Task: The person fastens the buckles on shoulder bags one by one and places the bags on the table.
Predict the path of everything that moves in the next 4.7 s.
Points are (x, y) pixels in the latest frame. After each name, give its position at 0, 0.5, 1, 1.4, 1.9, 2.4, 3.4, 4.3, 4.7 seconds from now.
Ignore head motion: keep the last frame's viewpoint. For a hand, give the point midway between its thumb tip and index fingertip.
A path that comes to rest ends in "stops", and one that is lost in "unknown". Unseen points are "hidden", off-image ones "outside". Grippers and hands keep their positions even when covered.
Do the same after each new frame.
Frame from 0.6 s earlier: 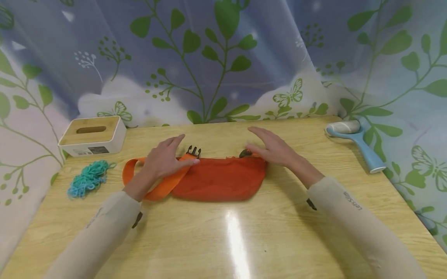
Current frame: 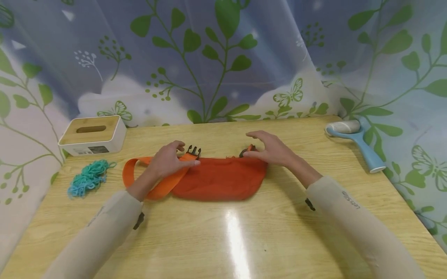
left hand: (194, 153) (195, 155) (197, 157) (198, 157) (199, 154) (203, 148) (210, 151) (218, 153) (221, 155)

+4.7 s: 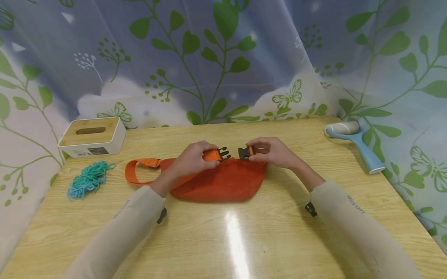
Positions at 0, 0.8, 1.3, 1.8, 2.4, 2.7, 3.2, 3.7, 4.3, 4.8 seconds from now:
left hand: (220, 156) (224, 156) (228, 156) (229, 155) (230, 152) stops

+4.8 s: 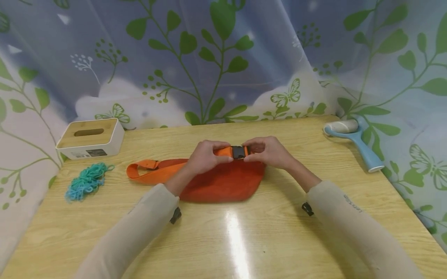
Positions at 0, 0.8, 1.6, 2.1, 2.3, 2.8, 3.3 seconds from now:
left hand: (232, 152) (231, 153) (231, 159) (231, 166) (231, 166) (229, 160) (226, 156)

